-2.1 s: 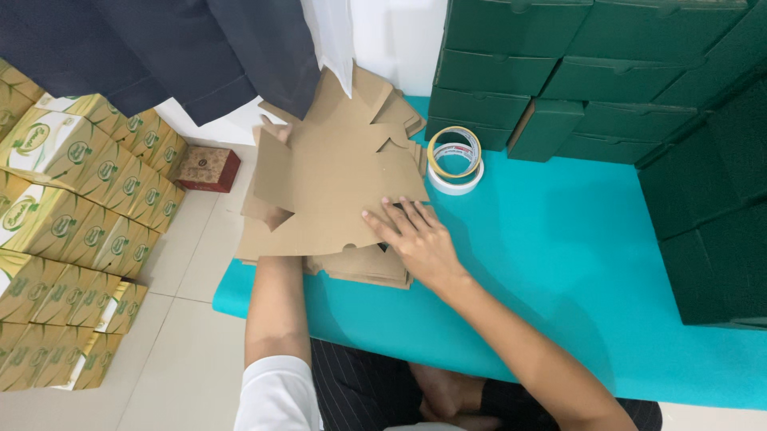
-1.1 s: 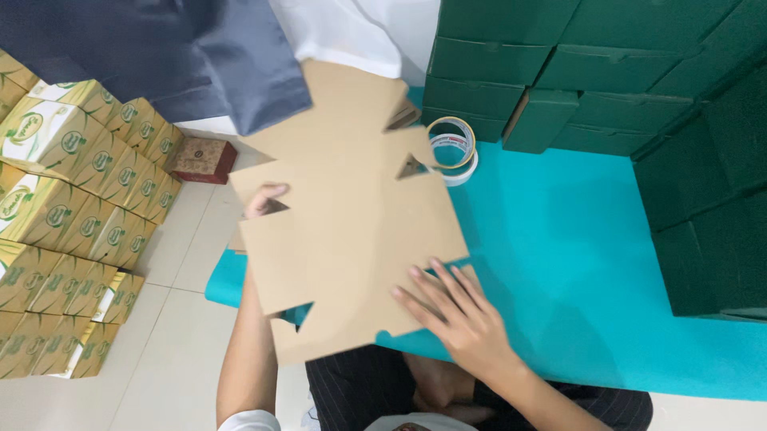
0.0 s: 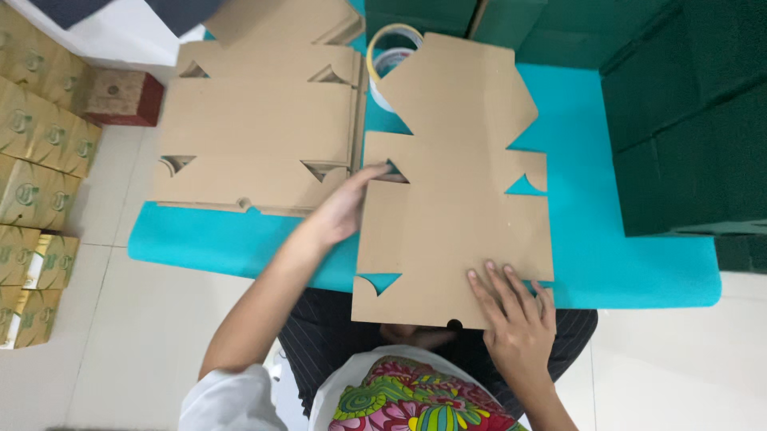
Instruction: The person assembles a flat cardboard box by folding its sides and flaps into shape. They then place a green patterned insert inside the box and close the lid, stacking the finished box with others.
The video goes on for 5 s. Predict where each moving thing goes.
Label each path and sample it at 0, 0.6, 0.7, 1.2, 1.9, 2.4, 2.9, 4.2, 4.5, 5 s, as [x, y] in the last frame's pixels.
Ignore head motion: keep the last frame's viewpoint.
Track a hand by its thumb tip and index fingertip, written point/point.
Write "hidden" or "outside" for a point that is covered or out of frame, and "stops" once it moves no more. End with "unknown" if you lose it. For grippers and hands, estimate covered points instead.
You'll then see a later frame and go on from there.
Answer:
die-cut cardboard box blank, brown and green: [457, 186] [456, 187] [454, 185] [455, 188] [451, 183] [451, 188] [450, 185] [455, 244] [468, 193] [474, 195]
left hand: [391, 168]/[409, 177] [417, 303]/[435, 275] [420, 301]/[433, 272] [452, 299]/[421, 266] [418, 263]/[433, 248] [428, 283]/[435, 260] [417, 272]/[418, 252] [416, 224]/[428, 250] [351, 229]/[347, 211] [378, 224]/[382, 216]
right hand: [503, 307]/[472, 274] [501, 296]/[474, 267] [493, 295]/[473, 268] [488, 277]/[498, 272] [474, 249]/[485, 212] [455, 285]/[449, 271] [471, 270]/[484, 261] [517, 309]/[545, 317] [479, 238]/[525, 212] [503, 233]/[559, 202]

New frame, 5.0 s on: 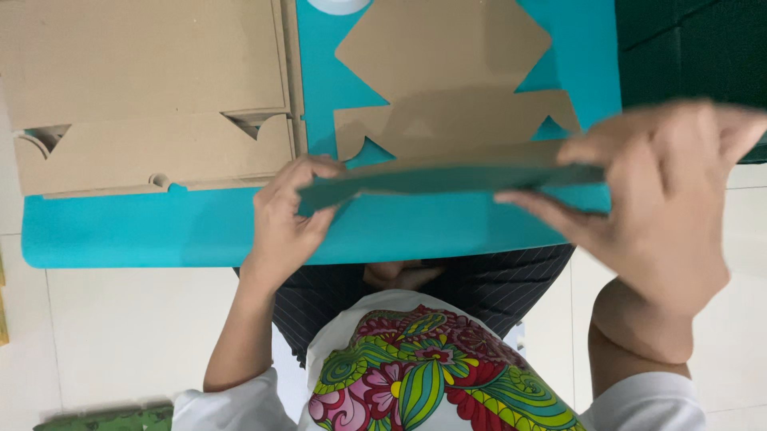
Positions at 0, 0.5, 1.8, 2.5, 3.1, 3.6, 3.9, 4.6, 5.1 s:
die-cut cardboard box blank, brown and green: [455, 144] [467, 76] [445, 78] [451, 83] [465, 120] [488, 156] [489, 159] [456, 91] [461, 74]
left hand: [335, 192]/[337, 182] [384, 155]/[407, 123] [420, 192]/[408, 148] [419, 211]/[413, 163] [414, 224]/[419, 192] [398, 148]/[422, 121] [446, 235]/[436, 183] [338, 65]/[324, 42] [458, 251]/[477, 140]
right hand: [497, 194]/[575, 147] [480, 55]/outside [489, 171]/[480, 150] [479, 43]/outside [494, 74]/[530, 35] [573, 174]/[580, 158] [550, 204]/[546, 194] [483, 206]/[509, 144] [463, 215]/[498, 149]

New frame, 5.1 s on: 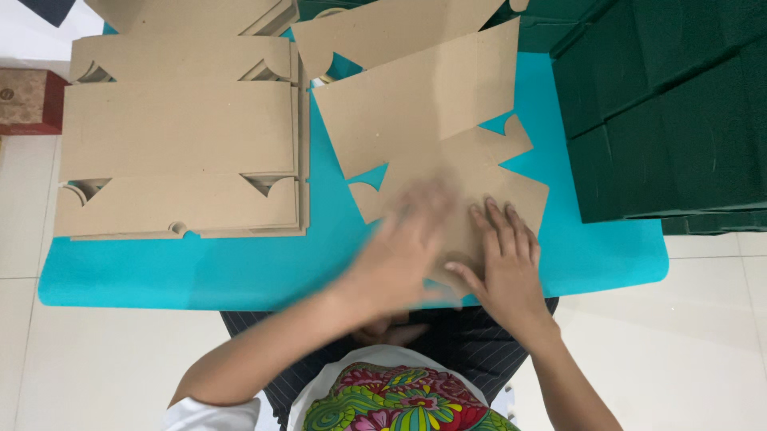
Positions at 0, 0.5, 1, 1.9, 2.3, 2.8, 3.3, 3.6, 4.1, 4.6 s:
die-cut cardboard box blank, brown and green: [441, 150] [437, 162] [433, 183] [432, 148] [435, 147] [435, 143] [436, 138] [438, 148] [435, 192] [424, 181]
left hand: [440, 298]/[454, 202] [453, 311]/[458, 270] [366, 300]/[400, 241] [394, 204]/[401, 169] [417, 246]/[423, 233] [382, 253]/[399, 223] [403, 208]/[397, 187] [417, 140]/[411, 117] [405, 324]/[413, 313] [413, 323]/[395, 325]
right hand: [444, 266]/[473, 210] [497, 338]/[491, 235] [539, 293]/[467, 245] [480, 217]/[510, 175] [457, 251]/[431, 234] [481, 252]/[454, 234] [494, 232]/[477, 224] [440, 203]/[481, 108] [489, 330]/[481, 319] [465, 322]/[453, 314]

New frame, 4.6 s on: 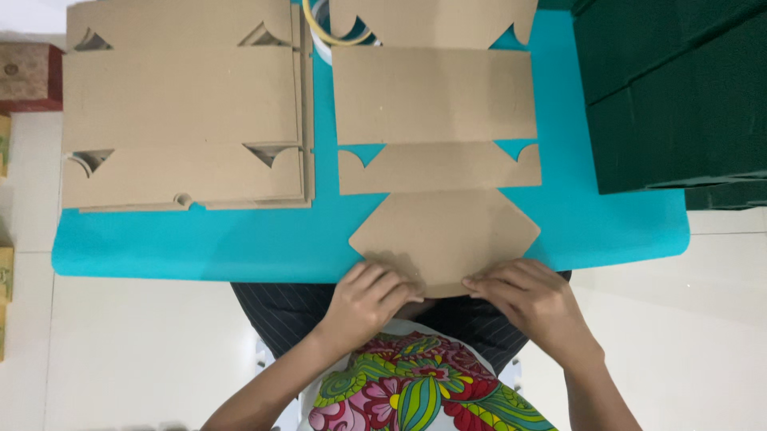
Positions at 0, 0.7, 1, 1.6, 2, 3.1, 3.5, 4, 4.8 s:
die-cut cardboard box blank, brown and green: [437, 144] [441, 141] [436, 140] [438, 152] [440, 159] [435, 187] [436, 184] [424, 188] [435, 179]
left hand: [424, 293]/[406, 294] [430, 286]/[431, 280] [424, 282]/[424, 268] [424, 284]/[429, 269] [425, 272]/[434, 270] [312, 304]/[340, 321] [309, 314]/[325, 317] [331, 322]/[344, 325] [282, 247]/[285, 260]
right hand: [479, 293]/[466, 285] [470, 273]/[473, 263] [478, 277]/[467, 273] [456, 271]/[449, 266] [484, 280]/[468, 263] [482, 255]/[475, 248] [473, 265]/[472, 247] [473, 48]/[487, 6] [560, 98]/[568, 67]

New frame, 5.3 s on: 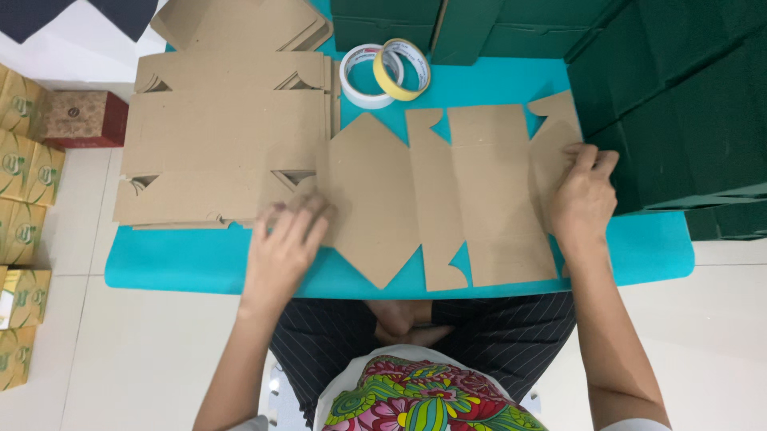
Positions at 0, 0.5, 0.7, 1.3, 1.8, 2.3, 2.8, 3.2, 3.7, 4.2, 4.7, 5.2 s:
left hand: [316, 219]/[323, 219] [341, 236]/[344, 229] [353, 253]/[356, 246] [358, 238]/[350, 236] [359, 236]/[350, 229] [359, 266]/[371, 233] [397, 265]/[385, 231] [411, 273]/[422, 235] [402, 266]/[415, 238] [437, 265]/[432, 235] [457, 270]/[455, 238] [498, 281]/[466, 233]
right hand: [575, 169]/[576, 156] [422, 258]/[423, 212] [384, 286]/[381, 233] [396, 241]/[400, 234] [394, 235]/[400, 209] [407, 257]/[380, 241] [413, 273]/[404, 238] [441, 295]/[443, 231] [446, 237]/[445, 227] [441, 234]/[465, 180] [460, 226]/[470, 182] [529, 287]/[525, 234]

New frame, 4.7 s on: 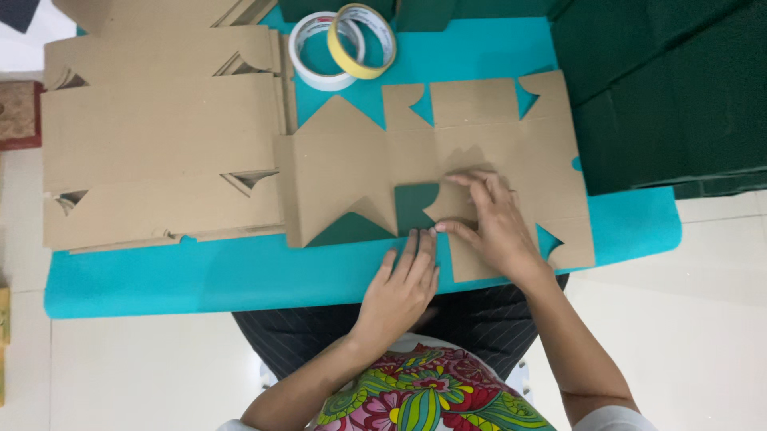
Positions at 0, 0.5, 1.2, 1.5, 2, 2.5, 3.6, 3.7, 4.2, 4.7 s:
die-cut cardboard box blank, brown and green: [439, 175] [439, 174] [435, 172] [436, 172] [430, 173] [430, 172] [428, 170] stops
left hand: [438, 269]/[434, 236] [482, 279]/[447, 228] [450, 235]/[459, 225] [444, 250]/[466, 228] [433, 252]/[451, 230] [525, 264]/[522, 219] [529, 264]/[530, 232] [530, 264]/[533, 230] [535, 260]/[536, 219] [532, 255]/[535, 222]
right hand: [439, 222]/[447, 173] [514, 282]/[508, 228] [503, 205]/[539, 172] [473, 227]/[509, 180] [498, 218]/[535, 173] [547, 228]/[582, 198] [573, 224]/[566, 215] [576, 219]/[567, 214] [563, 215]/[600, 200] [559, 232]/[549, 221]

